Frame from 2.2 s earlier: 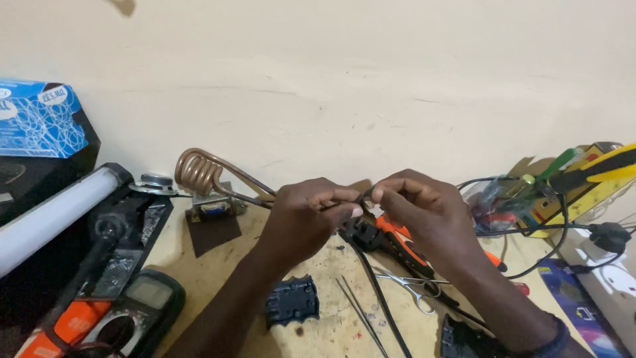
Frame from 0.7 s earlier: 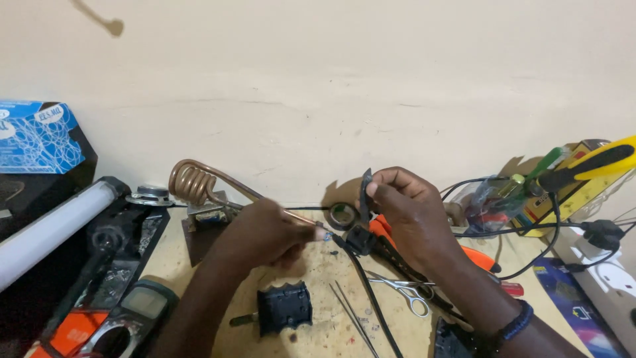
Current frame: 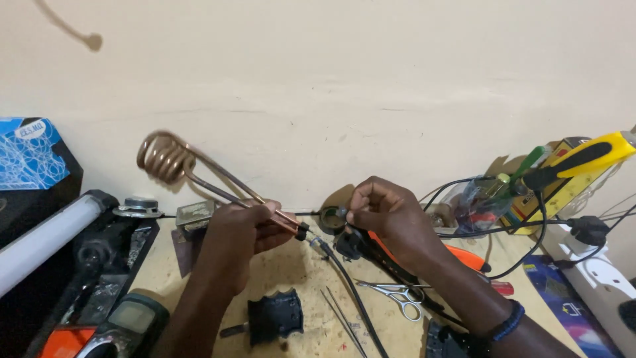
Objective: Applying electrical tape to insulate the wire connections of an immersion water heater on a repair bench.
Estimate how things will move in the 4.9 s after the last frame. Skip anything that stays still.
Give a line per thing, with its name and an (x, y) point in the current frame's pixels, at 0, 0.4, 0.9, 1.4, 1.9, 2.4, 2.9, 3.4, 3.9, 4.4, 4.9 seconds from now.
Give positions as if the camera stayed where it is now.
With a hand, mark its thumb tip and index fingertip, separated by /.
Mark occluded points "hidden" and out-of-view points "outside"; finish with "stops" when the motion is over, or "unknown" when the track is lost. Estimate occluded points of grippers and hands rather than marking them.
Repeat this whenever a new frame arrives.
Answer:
copper coil immersion heater with black cord: (223, 174) (236, 137) (272, 132) (273, 132) (274, 136) (241, 141) (236, 161) (241, 160) (239, 162) (241, 149) (248, 143)
strip of black electrical tape: (344, 215) (333, 247) (326, 254) (329, 262) (326, 262) (322, 250) (317, 259) (327, 252) (336, 245) (340, 250) (330, 247)
left hand: (275, 203)/(279, 209) (273, 196)/(282, 184) (291, 200)/(305, 194) (291, 200)/(307, 197) (290, 200)/(304, 196) (275, 193)/(289, 187) (275, 195)/(282, 191) (288, 197)/(286, 191) (326, 217)/(280, 183) (325, 217)/(279, 180) (325, 220)/(284, 181)
right hand: (346, 215)/(346, 204) (335, 249)/(327, 239) (332, 256)/(327, 246) (329, 260)/(332, 252) (323, 261)/(318, 232) (327, 247)/(326, 243) (317, 247)/(322, 234) (334, 236)/(334, 236) (338, 226)/(348, 215) (341, 240)/(328, 221) (331, 253)/(333, 246)

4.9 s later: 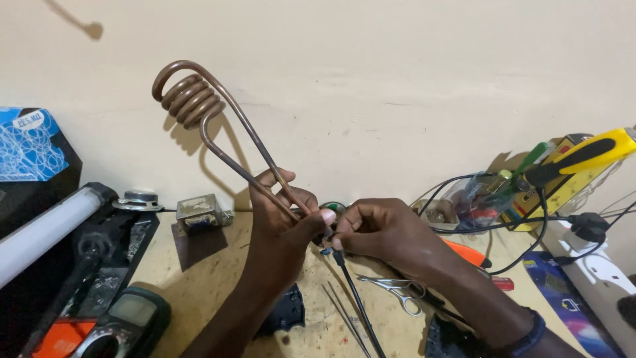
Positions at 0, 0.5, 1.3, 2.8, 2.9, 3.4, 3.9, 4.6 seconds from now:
copper coil immersion heater with black cord: (252, 134) (254, 129) (257, 134) (260, 149) (259, 148) (248, 151) (241, 150) (241, 154)
strip of black electrical tape: (333, 240) (336, 233) (318, 263) (329, 239) (327, 240) (323, 247) (335, 237) (337, 229)
left hand: (330, 212)/(288, 174) (329, 212)/(290, 176) (334, 214)/(299, 183) (311, 209)/(298, 186) (311, 209)/(298, 186) (304, 205)/(289, 181) (301, 203)/(283, 178) (301, 207)/(282, 180)
right hand: (334, 246)/(336, 239) (351, 221)/(339, 242) (338, 244)/(337, 243) (333, 231)/(342, 247) (327, 263)/(344, 277) (328, 268)/(323, 268) (348, 232)/(346, 239) (346, 218)/(345, 217)

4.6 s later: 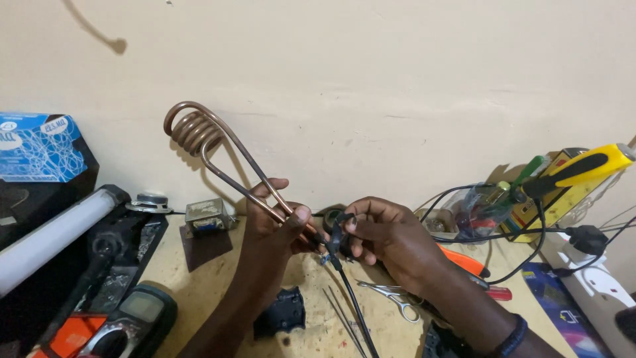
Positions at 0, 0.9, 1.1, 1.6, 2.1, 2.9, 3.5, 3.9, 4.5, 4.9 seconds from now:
copper coil immersion heater with black cord: (249, 160) (250, 158) (252, 157) (252, 158) (249, 155) (250, 156) (258, 152) (262, 149) (268, 146) (267, 144)
strip of black electrical tape: (339, 234) (353, 230) (350, 234) (351, 227) (347, 233) (327, 263) (313, 266) stops
left hand: (305, 212)/(287, 186) (306, 210)/(283, 183) (306, 211)/(283, 184) (307, 210)/(285, 185) (303, 207)/(284, 182) (306, 208)/(284, 181) (315, 214)/(298, 186) (319, 215)/(301, 186) stops
right hand: (347, 223)/(346, 223) (374, 217)/(365, 214) (364, 222)/(351, 220) (358, 250)/(355, 223) (371, 216)/(369, 206) (341, 246)/(337, 241) (327, 249)/(336, 252) (327, 251)/(315, 224) (329, 261)/(326, 236) (332, 261)/(325, 254)

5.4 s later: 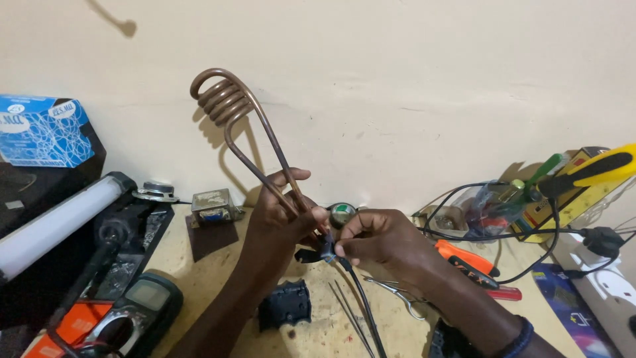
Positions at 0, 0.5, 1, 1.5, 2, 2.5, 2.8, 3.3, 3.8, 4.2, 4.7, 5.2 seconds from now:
strip of black electrical tape: (313, 256) (329, 244) (336, 244) (319, 256) (315, 256) (311, 258) (312, 255) (325, 249) (344, 241) (344, 239) (321, 255) (331, 243)
left hand: (325, 210)/(306, 174) (324, 205)/(309, 174) (318, 203)/(304, 171) (319, 203)/(302, 170) (324, 207)/(307, 174) (325, 210)/(307, 179) (325, 210)/(309, 178) (324, 209)/(306, 176) (328, 212)/(310, 179) (325, 209)/(309, 176) (321, 205)/(306, 176) (327, 212)/(313, 186)
right hand: (338, 252)/(338, 247) (343, 251)/(345, 245) (354, 252)/(355, 252) (371, 204)/(360, 207) (333, 243)/(336, 254) (333, 249)/(346, 255) (328, 245)/(334, 255) (340, 254)/(342, 242) (338, 259)/(343, 246) (340, 258)/(340, 241) (332, 244)/(342, 247) (335, 255)/(335, 228)

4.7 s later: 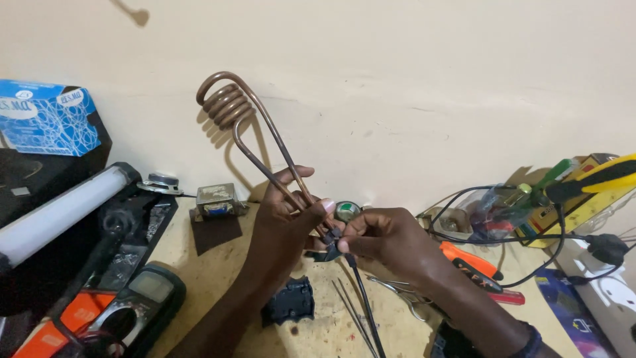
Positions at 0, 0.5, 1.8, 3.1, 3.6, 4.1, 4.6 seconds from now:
copper coil immersion heater with black cord: (276, 136) (279, 141) (296, 137) (303, 137) (305, 139) (304, 139) (296, 142)
strip of black electrical tape: (326, 254) (336, 243) (336, 249) (337, 256) (337, 254) (335, 261) (334, 253)
left hand: (329, 204)/(314, 174) (335, 211)/(320, 184) (337, 219)/(325, 189) (336, 220)/(327, 193) (342, 218)/(330, 190) (342, 216)/(330, 189) (338, 216)/(326, 200)
right hand: (337, 243)/(348, 246) (340, 254)/(340, 227) (349, 258)/(332, 233) (351, 257)/(352, 258) (341, 259)/(348, 249) (342, 265)/(347, 267) (340, 258)/(352, 259)

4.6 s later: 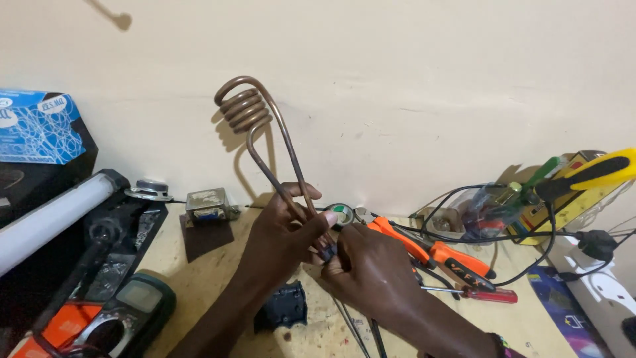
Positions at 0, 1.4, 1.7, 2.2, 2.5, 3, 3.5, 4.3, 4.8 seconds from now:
copper coil immersion heater with black cord: (288, 143) (299, 140) (302, 141) (302, 141) (300, 141) (286, 140) (290, 139) (305, 141) (297, 139)
strip of black electrical tape: (329, 255) (326, 274) (327, 277) (329, 278) (328, 281) (331, 259) (330, 262) (329, 281) (328, 273)
left hand: (332, 217)/(320, 201) (332, 220)/(326, 203) (335, 223)/(329, 208) (333, 226)/(327, 209) (331, 229)/(326, 212) (328, 219)/(321, 201) (330, 221)/(323, 202) (335, 232)/(332, 211) (333, 224)/(328, 206)
right hand: (335, 259)/(347, 260) (333, 270)/(331, 246) (331, 273)/(333, 249) (335, 276)/(326, 253) (336, 280)/(336, 260) (323, 273)/(343, 257) (321, 276)/(331, 275) (334, 278)/(337, 280) (343, 277)/(348, 273)

